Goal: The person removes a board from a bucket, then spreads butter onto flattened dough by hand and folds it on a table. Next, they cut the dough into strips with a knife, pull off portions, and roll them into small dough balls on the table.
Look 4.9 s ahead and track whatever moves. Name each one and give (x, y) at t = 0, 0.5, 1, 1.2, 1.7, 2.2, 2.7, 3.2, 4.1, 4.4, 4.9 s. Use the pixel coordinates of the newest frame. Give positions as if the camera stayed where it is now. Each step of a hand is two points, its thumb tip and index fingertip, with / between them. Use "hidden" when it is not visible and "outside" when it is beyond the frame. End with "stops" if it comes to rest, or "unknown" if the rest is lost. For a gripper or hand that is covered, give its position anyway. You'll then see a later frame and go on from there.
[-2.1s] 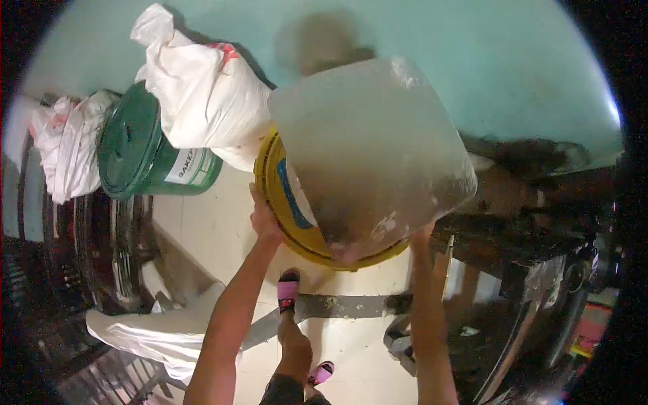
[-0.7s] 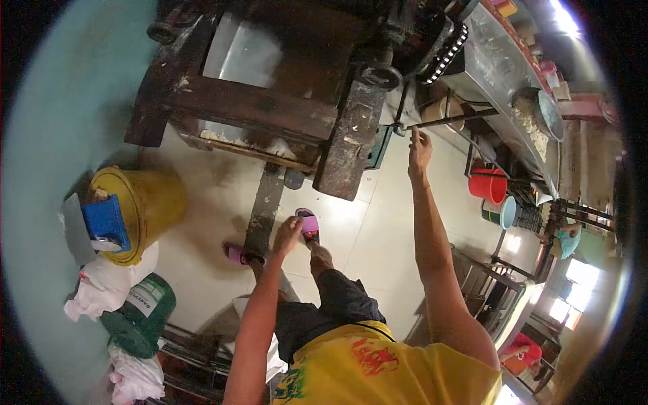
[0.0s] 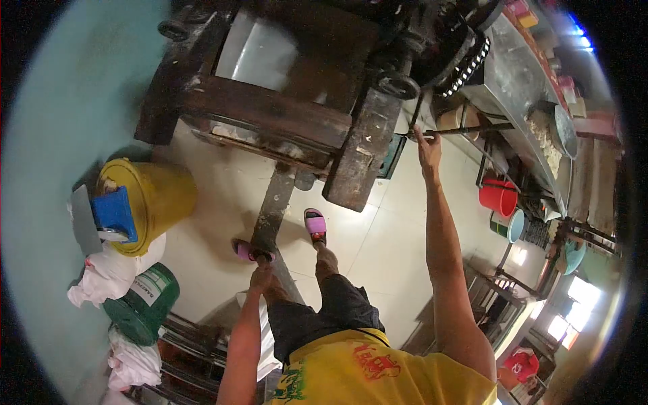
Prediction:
translucent grey board: (85, 220) (85, 220) (85, 220) (85, 220) (83, 225) (86, 307) (101, 356) (109, 342) (101, 337) (101, 337) hidden
blue kitchen scale: (114, 216) (114, 216) (114, 216) (114, 216) (120, 233) (118, 271) (119, 301) (122, 326) stops
round yellow lid: (124, 206) (124, 206) (124, 206) (124, 206) (124, 206) (124, 206) (124, 206) (124, 206) (125, 206) (112, 210) (109, 212)
left hand: (273, 268)/(271, 265) (269, 243)/(271, 239) (170, 304)/(174, 302) (141, 309)/(147, 303) (77, 258)/(81, 251) (99, 333)/(98, 323) (126, 367)/(126, 362) (137, 355)/(134, 352) (142, 244)/(152, 241) (123, 254)/(129, 251) (115, 257)/(123, 253)
right hand: (417, 130)/(426, 135) (380, 235)/(380, 236) (191, 240)/(193, 236) (150, 243)/(154, 241) (88, 215)/(92, 213) (76, 301)/(79, 290) (99, 345)/(101, 342) (104, 331)/(108, 329) (168, 246)/(175, 247) (147, 254)/(143, 244) (142, 240)/(140, 231)

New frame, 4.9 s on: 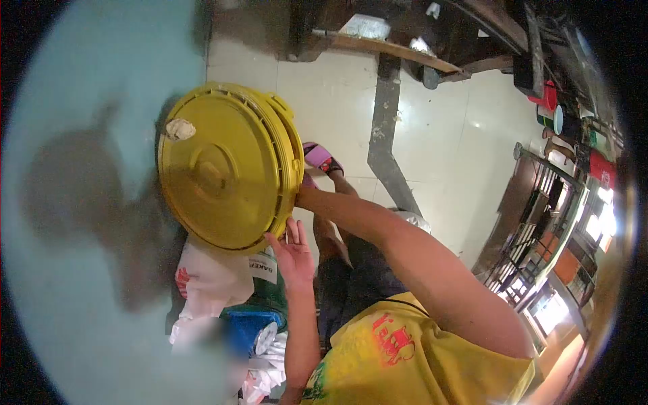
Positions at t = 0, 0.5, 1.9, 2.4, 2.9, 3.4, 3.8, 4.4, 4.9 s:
round yellow lid: (221, 170) (222, 170) (291, 161) hidden hidden hidden hidden hidden hidden
left hand: (265, 235)/(279, 221) (265, 233)/(280, 219) (355, 195)/(341, 191) (545, 201)/(537, 199) (538, 168)/(533, 165) (566, 202)/(563, 199) (583, 199)/(580, 193) (586, 185)/(582, 185) (589, 191)/(586, 187)
right hand: (280, 193)/(271, 182) (282, 196)/(276, 186) (471, 244)/(466, 248) (464, 270)/(456, 273) (507, 267)/(503, 265) (525, 249)/(522, 249) (584, 239)/(582, 237) (594, 201)/(592, 201) (582, 221)/(581, 221)

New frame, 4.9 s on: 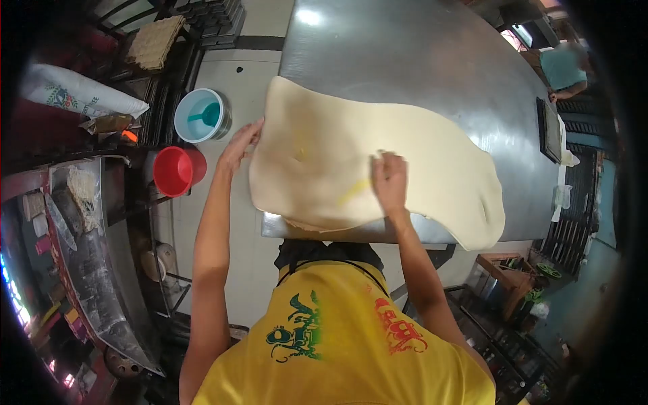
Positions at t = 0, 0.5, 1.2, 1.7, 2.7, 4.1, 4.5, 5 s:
large dough sheet: (375, 162) (412, 172) (395, 175) (401, 173) (380, 175) (399, 180) (399, 178) (363, 182)
lump of yellow butter: (383, 155) (408, 164) (370, 181) (339, 196) (303, 190) (337, 208) (348, 173) hidden
left hand: (265, 123)/(263, 129) (317, 118)/(299, 112) (284, 176)/(268, 166) (290, 206)/(260, 198) (279, 204)/(260, 193) stops
right hand: (377, 164)/(382, 158) (402, 170)/(406, 162) (340, 157)/(352, 149) (335, 213)/(337, 200) (293, 210)/(295, 191) (336, 226)/(339, 208) (329, 195)/(339, 176) (343, 136)/(361, 121)

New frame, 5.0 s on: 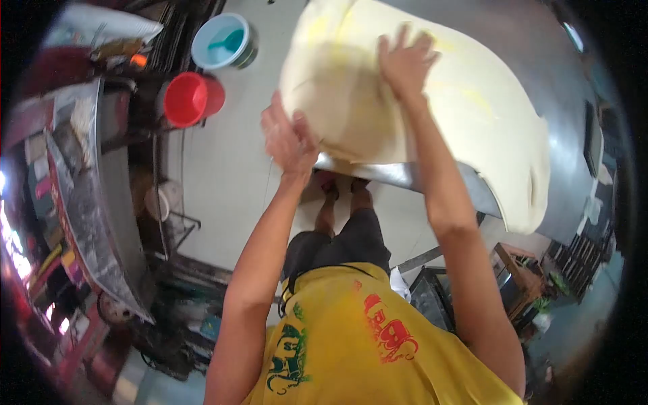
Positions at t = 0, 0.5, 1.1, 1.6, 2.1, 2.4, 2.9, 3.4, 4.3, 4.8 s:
large dough sheet: (420, 96) (418, 99) (436, 100) (462, 119) (479, 128) (474, 134) (448, 115) (430, 98) (411, 88) (409, 75)
left hand: (301, 110)/(275, 94) (296, 114)/(274, 97) (299, 119)/(278, 95) (309, 122)/(288, 96) (327, 139)/(307, 135) (525, 220)/(533, 201) (523, 239)/(528, 221) (526, 232)/(530, 217) (470, 253)/(479, 238) (314, 101)/(313, 86)
right hand: (393, 45)/(416, 34) (293, 52)/(302, 32) (383, 133)/(391, 111) (435, 122)/(448, 106) (524, 185)/(504, 177) (538, 215)/(545, 211) (536, 216)/(535, 218) (552, 195)/(554, 184) (581, 117)/(578, 107) outside

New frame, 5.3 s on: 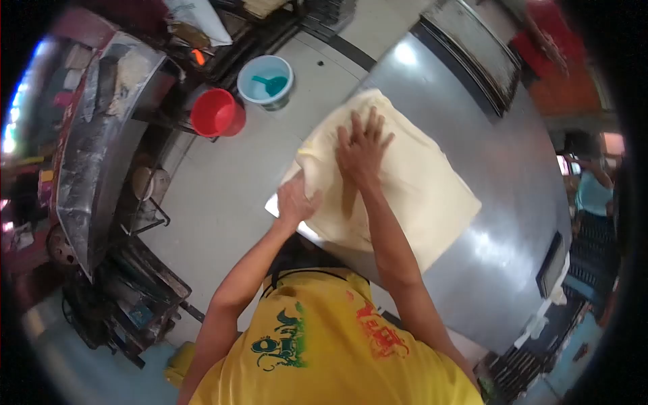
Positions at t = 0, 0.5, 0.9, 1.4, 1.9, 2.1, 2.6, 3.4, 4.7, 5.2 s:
long knife: hidden hidden hidden (207, 56) (233, 104) (244, 99) (387, 287) (454, 197) (466, 209) (371, 294)
left hand: (318, 188)/(315, 172) (284, 154)/(287, 155) (218, 55)/(220, 60) (211, 51)/(213, 58) (234, 116)/(239, 123) (242, 170)/(246, 173) (319, 330)/(316, 319) (399, 208)/(410, 188) (402, 204)/(412, 184) (395, 194)/(407, 175)
right hand: (343, 132)/(358, 112) (343, 126)/(358, 103) (340, 117)/(361, 103) (346, 120)/(369, 110) (343, 122)/(363, 108) (313, 163)/(334, 152) (364, 322)/(345, 308) (437, 222)/(458, 210) (450, 234)/(466, 219) (352, 317)/(370, 308)

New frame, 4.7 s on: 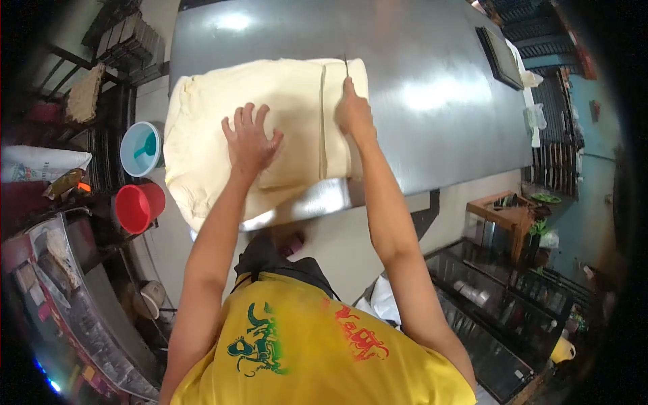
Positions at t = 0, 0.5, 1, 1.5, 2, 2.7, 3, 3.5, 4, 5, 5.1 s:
long knife: (347, 76) (344, 223) (290, 102) (328, 199) (281, 107) stops
long dough strip: (360, 111) (360, 111) (360, 111) (360, 111) (355, 127) (384, 145) (408, 163) (415, 122) (411, 160) (399, 153) (393, 150)
left hand: (274, 131)/(264, 108) (259, 130)/(252, 106) (258, 128)/(251, 104) (257, 128)/(241, 101) (253, 110)/(235, 88) (390, 153)/(373, 141) (407, 171)/(399, 157) (432, 104)/(425, 88) (441, 179)/(439, 160) (452, 172)/(452, 149) (446, 168)/(443, 157)
right hand: (351, 109)/(353, 83) (343, 258)/(350, 237) (288, 142)/(296, 107) (328, 254)/(336, 230) (332, 86)/(331, 73) (413, 156)/(420, 143) (443, 170)/(443, 158) (445, 100)/(452, 91) (453, 174)/(456, 164) (465, 155)/(459, 148) (457, 153)/(450, 148)

